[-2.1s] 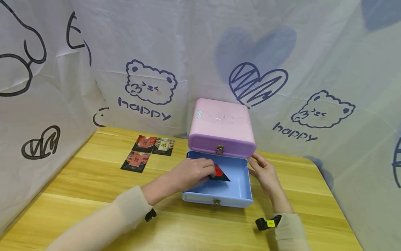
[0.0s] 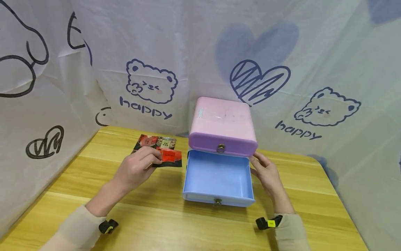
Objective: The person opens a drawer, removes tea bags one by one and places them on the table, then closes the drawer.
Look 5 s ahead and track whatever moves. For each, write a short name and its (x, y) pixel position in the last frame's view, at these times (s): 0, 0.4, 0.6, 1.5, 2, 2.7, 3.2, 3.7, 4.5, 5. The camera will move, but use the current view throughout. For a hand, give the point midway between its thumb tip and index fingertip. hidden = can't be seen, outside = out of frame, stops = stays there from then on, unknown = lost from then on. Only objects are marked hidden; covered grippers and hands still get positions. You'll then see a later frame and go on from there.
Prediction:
red and black tea bag: (167, 158) (165, 162) (164, 163) (163, 163) (163, 165) (162, 165) (162, 164) stops
left hand: (158, 160) (159, 162) (158, 162) (160, 162) (158, 163) (164, 168) (164, 168) (164, 166) (164, 162) (165, 154)

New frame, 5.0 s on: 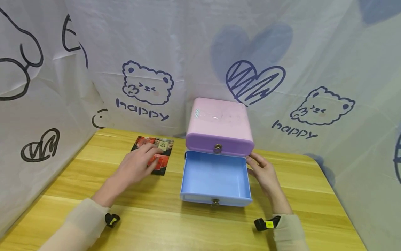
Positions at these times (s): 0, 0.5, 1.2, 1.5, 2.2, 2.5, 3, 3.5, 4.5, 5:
blue plastic drawer: (216, 178) (216, 178) (216, 178) (216, 178) (216, 178) (216, 178) (216, 179) (216, 178) (214, 171) (215, 167)
left hand: (162, 155) (181, 163) (205, 188) (211, 197) (220, 209) (218, 210) (215, 208) (214, 205) (211, 186) (212, 176)

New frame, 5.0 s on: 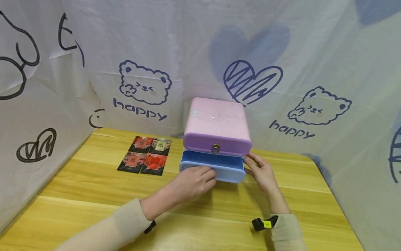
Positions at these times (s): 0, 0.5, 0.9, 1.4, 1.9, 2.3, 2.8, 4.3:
left hand: (210, 176) (210, 170) (211, 165) (213, 163) (211, 166) (211, 171) (209, 180) (210, 177)

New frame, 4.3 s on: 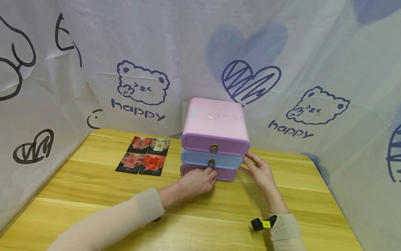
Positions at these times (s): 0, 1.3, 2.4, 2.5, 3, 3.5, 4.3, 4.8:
purple plastic drawer: (214, 174) (209, 178) (209, 186) (209, 187) (208, 191) stops
left hand: (209, 177) (207, 186) (206, 200) (206, 202) (206, 211) (206, 216) (206, 222) (209, 221)

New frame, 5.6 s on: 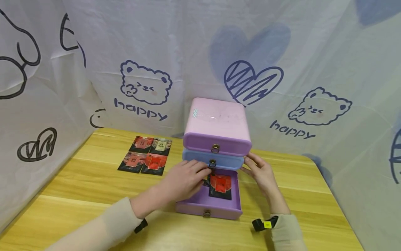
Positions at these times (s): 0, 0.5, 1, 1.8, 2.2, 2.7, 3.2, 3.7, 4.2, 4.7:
yellow and black tea bag: (206, 181) (206, 181) (206, 181) (206, 180) (206, 180) (206, 177) (204, 178) (203, 176) (200, 173) (192, 177)
left hand: (206, 174) (205, 177) (205, 178) (204, 176) (200, 179) (199, 177) (197, 176) (195, 174) (194, 173) (187, 174)

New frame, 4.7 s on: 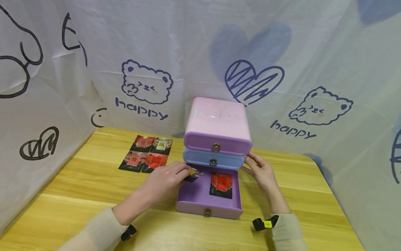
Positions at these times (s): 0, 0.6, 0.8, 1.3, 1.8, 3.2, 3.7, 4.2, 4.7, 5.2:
yellow and black tea bag: (193, 174) (173, 174) (166, 173) (142, 170) (126, 174) (126, 181) (127, 180) (127, 180) (129, 182) hidden
left hand: (188, 173) (167, 175) (159, 176) (139, 174) (125, 175) (131, 184) (132, 183) (132, 184) (137, 180) (159, 171)

